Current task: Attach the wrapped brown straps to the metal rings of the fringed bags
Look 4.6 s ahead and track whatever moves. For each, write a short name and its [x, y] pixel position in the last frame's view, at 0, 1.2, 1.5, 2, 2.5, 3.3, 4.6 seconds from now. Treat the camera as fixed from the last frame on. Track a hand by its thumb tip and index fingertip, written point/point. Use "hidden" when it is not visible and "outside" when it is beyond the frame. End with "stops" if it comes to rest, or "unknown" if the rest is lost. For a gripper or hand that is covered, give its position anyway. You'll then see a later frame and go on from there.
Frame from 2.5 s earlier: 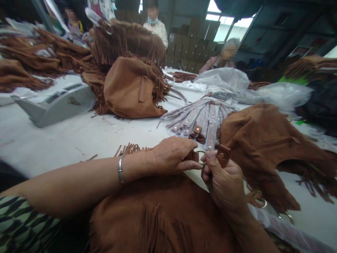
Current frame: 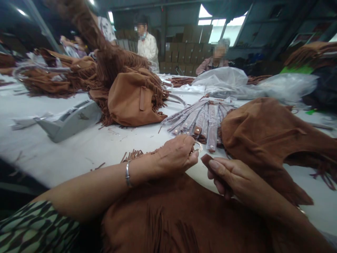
brown fringed suede bag: [176, 218] [177, 224] [174, 221] [175, 226] [174, 224] [174, 221] [168, 222]
plastic-wrapped brown strap: [212, 167] [201, 174] [198, 170] [198, 172] [198, 173] [198, 167] [201, 172]
left hand: [196, 150]/[192, 150] [195, 165]/[194, 160] [194, 161]/[192, 157] [192, 167]/[193, 161] [194, 164]/[193, 159] [193, 160]/[190, 153] [193, 162]/[194, 152]
right hand: [206, 158]/[210, 179] [197, 168]/[207, 190] [195, 164]/[205, 186] [196, 168]/[205, 190] [196, 168]/[205, 190] [197, 161]/[205, 184] [199, 170]/[205, 186]

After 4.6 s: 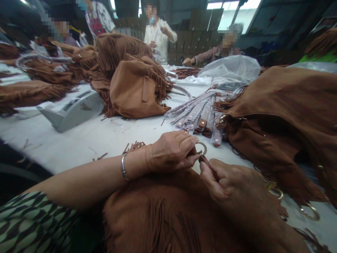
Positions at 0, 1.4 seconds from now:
brown fringed suede bag: [171, 214] [180, 223]
left hand: [199, 155]/[200, 145] [195, 167]/[194, 163]
right hand: [205, 163]/[211, 180] [205, 157]/[214, 175]

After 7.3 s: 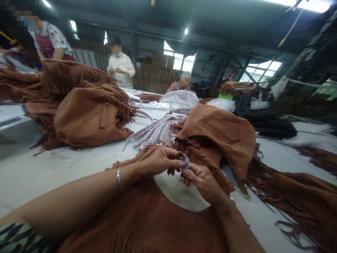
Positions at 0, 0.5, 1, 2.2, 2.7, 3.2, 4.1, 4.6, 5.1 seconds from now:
brown fringed suede bag: [145, 221] [145, 221] [145, 221] [136, 248] outside outside hidden hidden outside
plastic-wrapped brown strap: [184, 161] [178, 162] [179, 164] [198, 170] [205, 173] [205, 177] hidden hidden [186, 173]
right hand: [179, 169]/[179, 176] [175, 175]/[178, 178] [176, 177]/[180, 184] [218, 156]/[215, 158] [231, 157]/[226, 158] [216, 168]/[217, 174] unknown

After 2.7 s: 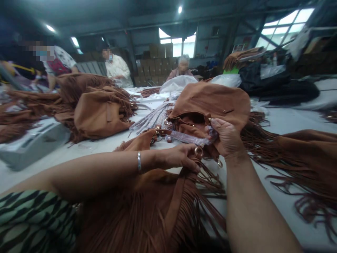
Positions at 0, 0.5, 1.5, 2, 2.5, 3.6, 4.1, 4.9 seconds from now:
brown fringed suede bag: [147, 200] [143, 197] hidden hidden [139, 203] [138, 206] stops
plastic-wrapped brown strap: [191, 138] [188, 140] hidden hidden [171, 138] [175, 141] stops
left hand: [204, 174]/[201, 160] [186, 166]/[190, 155] unknown
right hand: [210, 119]/[209, 123] [195, 129]/[200, 136] unknown

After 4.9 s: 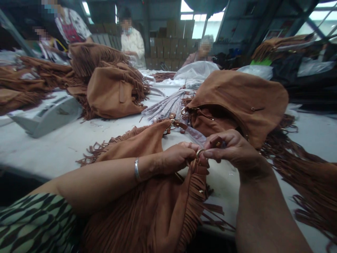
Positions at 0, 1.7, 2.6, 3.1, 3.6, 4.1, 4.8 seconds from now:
brown fringed suede bag: [153, 197] [117, 147] [134, 135] [125, 136] [125, 138] [122, 140] [116, 138]
plastic-wrapped brown strap: [197, 137] [184, 140] [190, 139] [184, 135] [184, 138] [184, 134] [185, 141]
left hand: [205, 161]/[206, 161] [140, 131]/[148, 133] [187, 160]/[183, 158] [184, 151]/[178, 154] [181, 165]/[184, 156] [183, 149]/[181, 133] [184, 170]/[180, 160]
right hand: [203, 154]/[206, 153] [187, 160]/[194, 160] [195, 143]/[199, 151] [187, 142]/[191, 148] [185, 152]/[189, 156] [180, 142]/[185, 150] [189, 153]/[189, 153]

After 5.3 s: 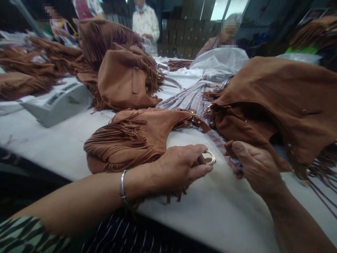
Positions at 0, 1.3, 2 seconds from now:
plastic-wrapped brown strap: [221, 146] [213, 155] [208, 153]
left hand: [211, 168]/[205, 164] [213, 195]/[206, 185] [207, 179]/[204, 173]
right hand: [230, 141]/[224, 152] [216, 174]/[229, 190] [212, 177]/[217, 192]

